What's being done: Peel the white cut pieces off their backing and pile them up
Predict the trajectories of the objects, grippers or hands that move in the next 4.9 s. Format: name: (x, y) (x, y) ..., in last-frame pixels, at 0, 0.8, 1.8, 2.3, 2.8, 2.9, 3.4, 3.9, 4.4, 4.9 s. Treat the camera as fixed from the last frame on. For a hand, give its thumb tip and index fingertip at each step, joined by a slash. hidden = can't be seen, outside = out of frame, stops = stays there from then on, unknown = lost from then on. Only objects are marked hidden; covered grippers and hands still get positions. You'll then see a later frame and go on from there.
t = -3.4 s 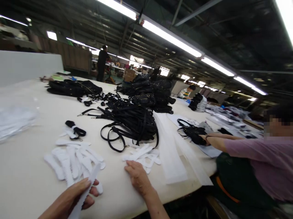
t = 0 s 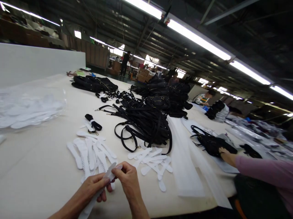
thin stack of white cut pieces: (98, 191) (94, 187) (91, 188) (90, 190) (86, 183) (90, 185) (91, 184) (91, 182) (90, 182) (91, 189)
white cut piece: hidden hidden hidden (102, 177) (117, 152) stops
left hand: (112, 178)/(112, 186) (105, 173)/(105, 182) (104, 176)/(103, 184) (101, 177)/(101, 179) (94, 172)/(96, 175) (97, 176)/(100, 181) (97, 178)/(99, 181) (97, 174)/(98, 176) (99, 175)/(99, 179) (104, 180)/(103, 182)
right hand: (113, 169)/(114, 172) (113, 167)/(111, 171) (117, 169)/(118, 164) (113, 174)/(110, 174) (145, 162)/(148, 155) (152, 161)/(152, 157) (159, 155)/(157, 157) (156, 155)/(157, 152) (153, 155)/(154, 149) (154, 151)/(159, 142)

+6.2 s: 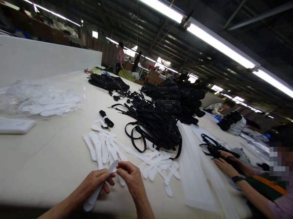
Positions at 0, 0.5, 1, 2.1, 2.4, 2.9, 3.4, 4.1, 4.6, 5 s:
thin stack of white cut pieces: (101, 184) (103, 190) (102, 185) (153, 168) stops
thick stack of white cut pieces: (116, 169) (116, 169) (116, 169) (116, 169) (116, 169) (123, 171) (110, 177) (106, 172) (105, 175) (109, 183)
left hand: (112, 170)/(115, 176) (108, 175)/(111, 181) (108, 169)/(111, 174) (102, 169)/(105, 179) (104, 169)/(107, 177) (98, 161)/(104, 162) (114, 173)/(116, 179) unknown
right hand: (119, 169)/(118, 165) (115, 164)/(116, 168) (119, 163)/(117, 164) (158, 151)/(159, 148) (120, 168)/(122, 164) (130, 169)/(126, 166) (115, 180)/(121, 157) outside/(84, 193) outside/(84, 200) (127, 178)/(123, 170)

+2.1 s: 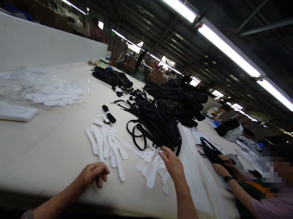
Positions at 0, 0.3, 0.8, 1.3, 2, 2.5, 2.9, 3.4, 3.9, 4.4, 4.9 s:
thick stack of white cut pieces: (117, 162) (117, 162) (124, 168) (112, 172) (109, 167) (108, 170) (111, 178) (111, 181) (104, 191) (106, 189) (118, 179)
left hand: (106, 164)/(108, 174) (108, 164)/(109, 172) (103, 156)/(107, 157) (117, 169)/(118, 174) unknown
right hand: (161, 152)/(162, 148) (122, 164)/(124, 161) (133, 167)/(129, 163) (118, 176)/(126, 154) (87, 212)/(90, 187) (87, 214)/(89, 193) (132, 175)/(128, 167) (124, 173)/(125, 176) (113, 179)/(112, 169) (109, 189)/(104, 178) (128, 166)/(124, 160)

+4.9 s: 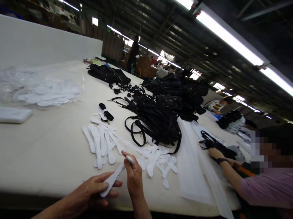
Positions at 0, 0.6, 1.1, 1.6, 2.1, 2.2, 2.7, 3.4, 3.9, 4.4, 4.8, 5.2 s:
thick stack of white cut pieces: (116, 175) (103, 177) (104, 185) (104, 184) (93, 169) (95, 172) (104, 182) (104, 174) (105, 179) (104, 185) (103, 178) (102, 177)
white cut piece: hidden hidden hidden hidden (129, 176) (141, 166) (152, 162) (152, 162) hidden hidden hidden hidden
white cut piece: hidden hidden hidden hidden hidden hidden hidden (119, 165) (146, 165) (146, 165) hidden hidden
white cut piece: hidden hidden hidden hidden hidden hidden hidden hidden hidden hidden (116, 172) (144, 153)
left hand: (109, 180)/(116, 172) (112, 171)/(113, 171) (112, 174)/(113, 174) (113, 174)/(113, 173) (104, 159)/(104, 157) (104, 159)/(104, 158) (112, 170)/(114, 173) (107, 159)/(110, 160) (111, 166)/(115, 172) (112, 170)/(114, 175) (110, 163)/(112, 164) (108, 165)/(112, 171)
right hand: (124, 162)/(120, 156) (120, 163)/(116, 158) (117, 166)/(117, 171) (118, 166)/(119, 171) (136, 160)/(136, 165) (150, 154)/(149, 157) (118, 163)/(114, 157) (127, 157)/(126, 162) (156, 152)/(160, 146) (118, 163)/(114, 168) (124, 160)/(125, 163) (156, 149)/(160, 145)

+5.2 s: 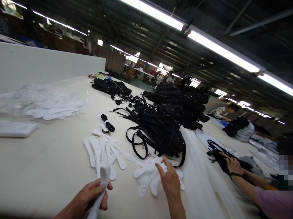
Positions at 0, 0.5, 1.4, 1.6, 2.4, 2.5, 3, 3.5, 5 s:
thick stack of white cut pieces: (99, 196) (98, 207) (99, 210) (99, 211) (97, 207) (99, 208) (99, 202) (97, 197) (103, 208)
white cut piece: hidden (108, 194) (149, 179) (149, 179) hidden hidden hidden hidden hidden
white cut piece: hidden hidden hidden (106, 208) (150, 181) (150, 181) (150, 181) hidden hidden
white cut piece: hidden hidden hidden hidden hidden hidden (106, 194) (141, 170) (148, 167)
left hand: (107, 182)/(110, 188) (109, 191)/(111, 195) (108, 194)/(112, 204) (108, 195)/(110, 206) (108, 188)/(113, 196) (110, 189)/(113, 199) (111, 185)/(113, 190) (105, 176)/(108, 183) (112, 192)/(115, 196)
right hand: (158, 163)/(162, 158) (113, 180)/(110, 183) (117, 186)/(114, 182) (109, 186)/(106, 190) (144, 167)/(145, 157) (123, 179)/(121, 172) (114, 180)/(115, 186) (153, 161)/(154, 168) (115, 184)/(115, 187)

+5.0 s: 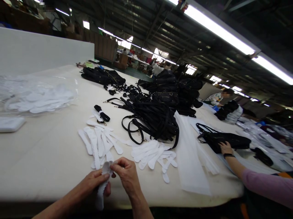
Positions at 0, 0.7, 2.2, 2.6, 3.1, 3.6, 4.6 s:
thick stack of white cut pieces: (102, 186) (97, 183) (96, 186) (98, 189) (98, 184) (90, 167) (89, 177)
white cut piece: (105, 178) (145, 162) (145, 162) (145, 162) (145, 162) hidden hidden
white cut piece: hidden hidden hidden hidden (106, 174) (122, 161) (142, 153)
left hand: (110, 172)/(114, 176) (105, 167)/(108, 176) (106, 168)/(108, 178) (107, 174)/(107, 181) (108, 170)/(110, 178) (95, 159)/(98, 163) (94, 158)/(100, 163)
right hand: (112, 165)/(113, 168) (152, 146)/(157, 140) (139, 149)/(140, 141) (107, 169)/(107, 173) (110, 167)/(115, 170) (133, 151)/(133, 157) (149, 145)/(148, 150)

